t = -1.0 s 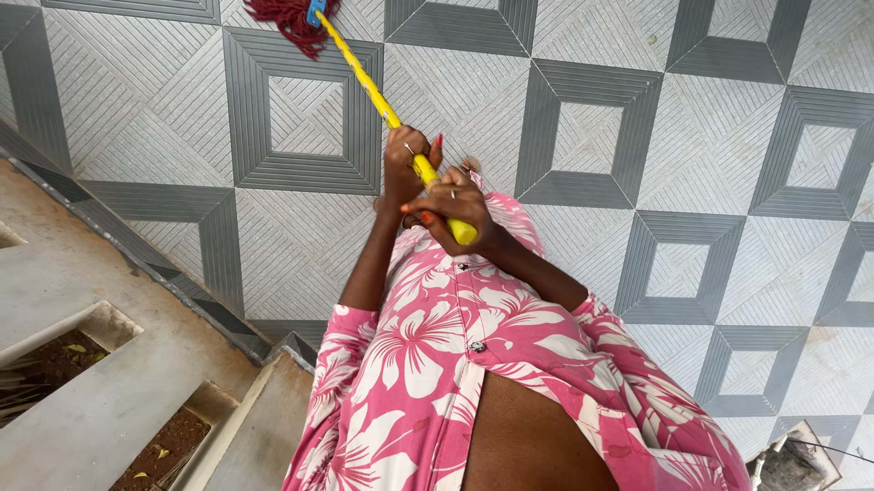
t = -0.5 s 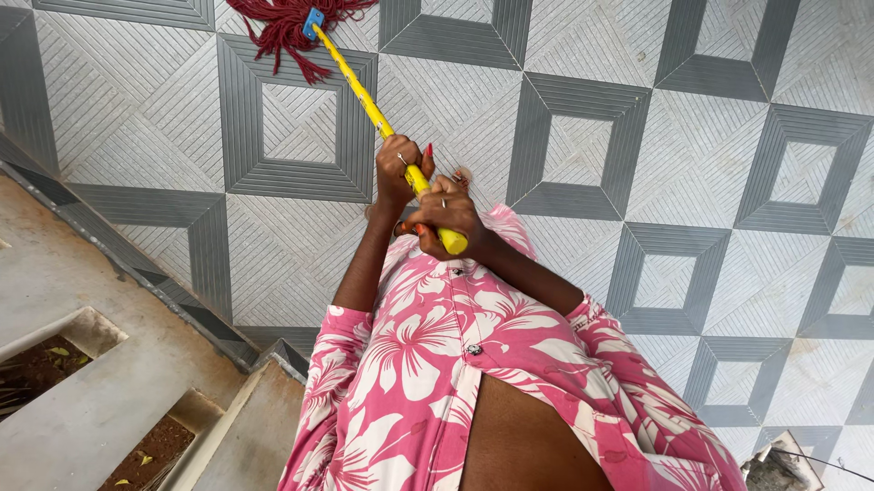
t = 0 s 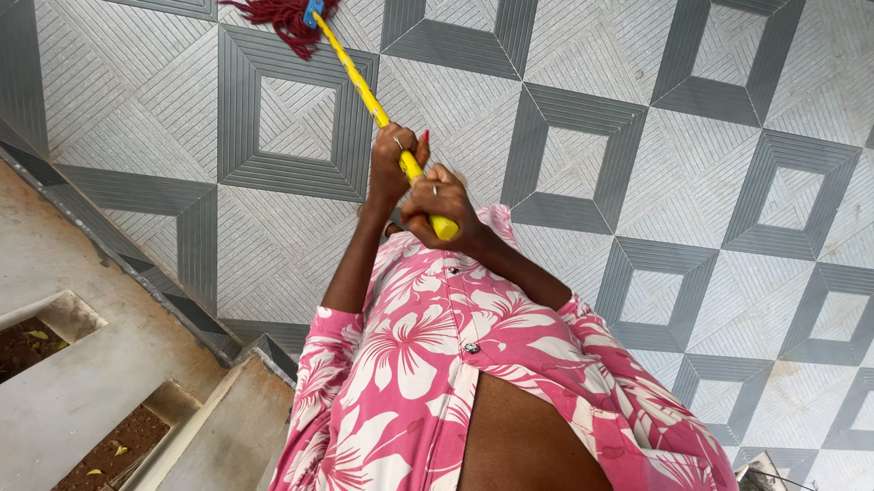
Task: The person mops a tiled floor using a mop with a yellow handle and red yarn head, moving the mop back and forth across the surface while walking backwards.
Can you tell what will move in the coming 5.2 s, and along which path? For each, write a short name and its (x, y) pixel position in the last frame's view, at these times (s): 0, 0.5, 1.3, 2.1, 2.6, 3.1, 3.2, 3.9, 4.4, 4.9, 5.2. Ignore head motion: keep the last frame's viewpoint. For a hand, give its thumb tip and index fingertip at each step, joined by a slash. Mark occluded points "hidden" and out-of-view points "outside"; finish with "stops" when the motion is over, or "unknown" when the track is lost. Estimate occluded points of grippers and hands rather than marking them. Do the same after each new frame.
mop with yellow handle and red yarn head: (366, 93) (365, 98) (390, 108) (396, 116) (362, 70) (406, 113) (409, 107) (442, 110) (416, 58) (440, 98) (406, 56)
left hand: (425, 142)/(406, 155) (422, 148)/(405, 162) (444, 155)/(425, 172) (463, 166)/(446, 179) (421, 114)/(404, 128) (476, 169)/(456, 185) (477, 165)/(458, 179) (525, 141)/(517, 142) (488, 102)/(488, 87) (483, 144)/(488, 137) (443, 88)/(450, 72)
right hand: (415, 215)/(413, 219) (400, 225)/(395, 221) (419, 242)/(413, 238) (442, 238)/(432, 236) (403, 183)/(399, 180) (461, 261)/(467, 262) (473, 249)/(479, 251) (597, 262)/(555, 219) (496, 176)/(491, 175) (492, 269)/(492, 255) (452, 171)/(447, 172)

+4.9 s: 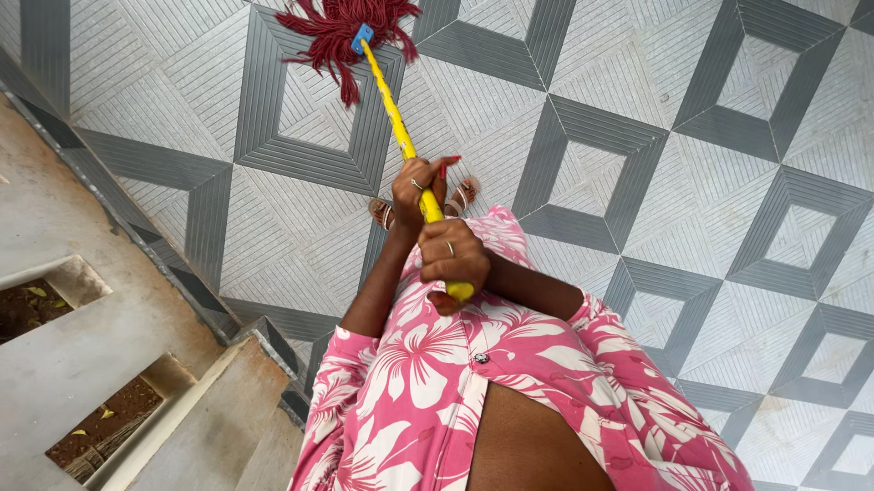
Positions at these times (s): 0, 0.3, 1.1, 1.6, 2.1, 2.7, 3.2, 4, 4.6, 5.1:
mop with yellow handle and red yarn head: (395, 116) (370, 68) (379, 72) (391, 115) (375, 79) (365, 91) (389, 102) (427, 137) (263, 143) (517, 187)
left hand: (443, 162)/(447, 157) (412, 101)/(419, 87) (433, 119)/(425, 118) (459, 181)/(451, 172) (448, 134)/(438, 124) (437, 130)/(415, 132) (468, 140)/(460, 133) (525, 160)/(533, 151) (353, 142)/(349, 137) (635, 243)/(650, 226)
right hand: (426, 292)/(429, 278) (406, 188)/(399, 188) (421, 199)/(418, 200) (439, 273)/(444, 273) (425, 206)/(423, 210) (423, 192)/(420, 195) (470, 197)/(456, 188) (643, 146)/(621, 152) (389, 152)/(377, 157) (833, 285)/(794, 268)

